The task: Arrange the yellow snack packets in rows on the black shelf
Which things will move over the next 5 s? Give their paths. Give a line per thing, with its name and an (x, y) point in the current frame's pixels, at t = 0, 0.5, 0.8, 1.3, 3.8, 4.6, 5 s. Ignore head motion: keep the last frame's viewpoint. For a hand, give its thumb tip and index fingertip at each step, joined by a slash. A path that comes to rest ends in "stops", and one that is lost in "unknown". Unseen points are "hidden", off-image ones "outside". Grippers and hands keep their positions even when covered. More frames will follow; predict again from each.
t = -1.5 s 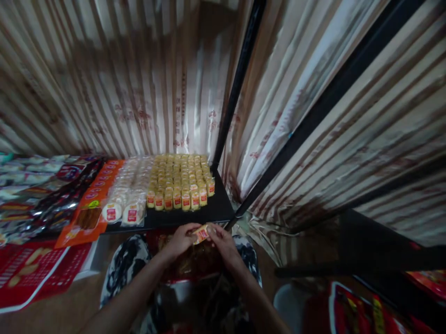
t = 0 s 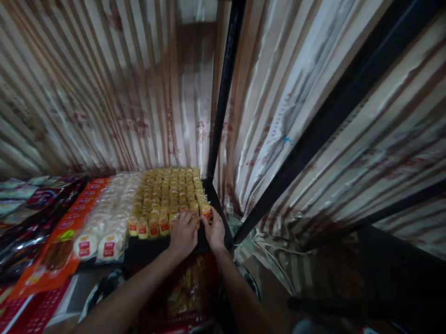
yellow snack packet with red label: hidden hidden hidden hidden hidden (157, 248) (137, 233)
left hand: (194, 227)/(203, 220) (204, 245)/(206, 227) (206, 241)/(205, 224) (208, 239)/(206, 220) (171, 286)/(177, 279) (145, 257)/(146, 247) (121, 257)/(123, 243)
right hand: (204, 216)/(209, 206) (209, 216)/(208, 209) (212, 213)/(211, 207) (211, 206)/(209, 201) (181, 286)/(176, 278) (150, 261)/(150, 257) (131, 244)/(136, 233)

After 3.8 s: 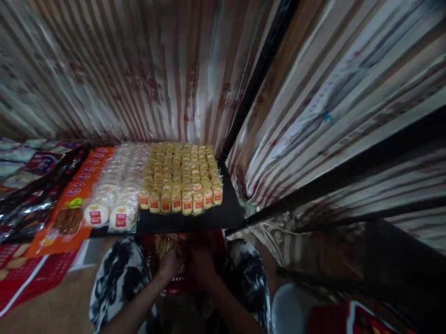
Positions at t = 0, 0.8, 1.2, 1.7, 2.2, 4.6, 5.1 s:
yellow snack packet with red label: hidden (165, 226) (141, 209) (144, 204) stops
left hand: (182, 255)/(186, 249) (161, 232)/(160, 222) (136, 230)/(136, 217) (141, 229)/(145, 215) (141, 227)/(145, 214) (171, 243)/(167, 242) unknown
right hand: (191, 256)/(185, 249) (165, 236)/(165, 232) (144, 217)/(149, 207) (146, 210)/(150, 207) (151, 217)/(148, 206) unknown

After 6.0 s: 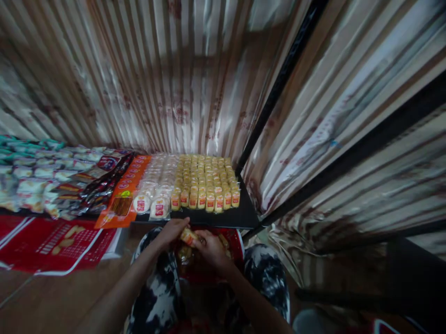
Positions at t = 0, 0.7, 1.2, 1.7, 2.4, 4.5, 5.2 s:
yellow snack packet with red label: (189, 238) (184, 204) stops
left hand: (189, 220)/(188, 229) (183, 218)/(188, 211) (182, 218)/(187, 210) (179, 216)/(181, 206) (180, 215)/(181, 205) unknown
right hand: (194, 240)/(192, 235) (188, 210)/(189, 209) (189, 214)/(188, 206) (186, 217)/(183, 206) (185, 218)/(182, 204) (203, 240)/(203, 234) (200, 229)/(204, 219)

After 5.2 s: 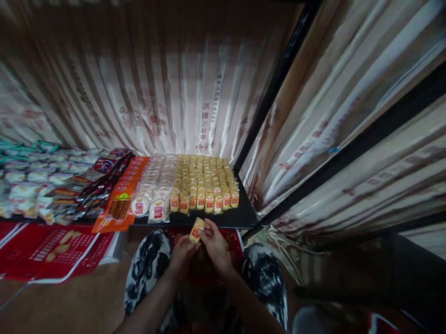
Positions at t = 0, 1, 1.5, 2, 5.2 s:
yellow snack packet with red label: (197, 231) (193, 208) stops
left hand: (197, 240)/(192, 237) (185, 216)/(187, 206) stops
right hand: (200, 230)/(203, 221) (195, 211)/(198, 204) (194, 209)/(196, 202) (194, 208)/(197, 200) (207, 247)/(202, 245)

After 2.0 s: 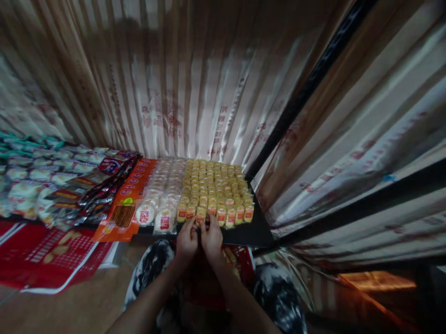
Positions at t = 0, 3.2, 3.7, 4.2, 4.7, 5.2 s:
yellow snack packet with red label: hidden hidden (215, 255) (216, 238) (212, 221) (210, 218)
right hand: (204, 221)/(206, 212) (214, 264)/(208, 261) (219, 261)/(220, 246) (219, 245)/(219, 238) (216, 229)/(217, 221) (217, 229)/(214, 226)

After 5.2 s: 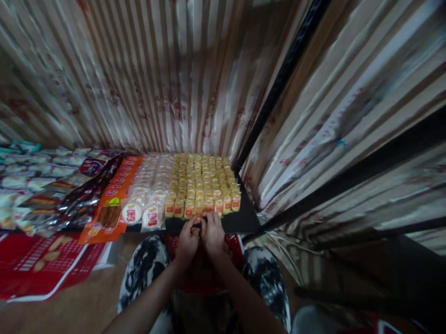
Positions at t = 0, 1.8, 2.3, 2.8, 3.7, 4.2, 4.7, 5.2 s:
yellow snack packet with red label: hidden hidden hidden (202, 255) (218, 251) (223, 248) (221, 242) (216, 237)

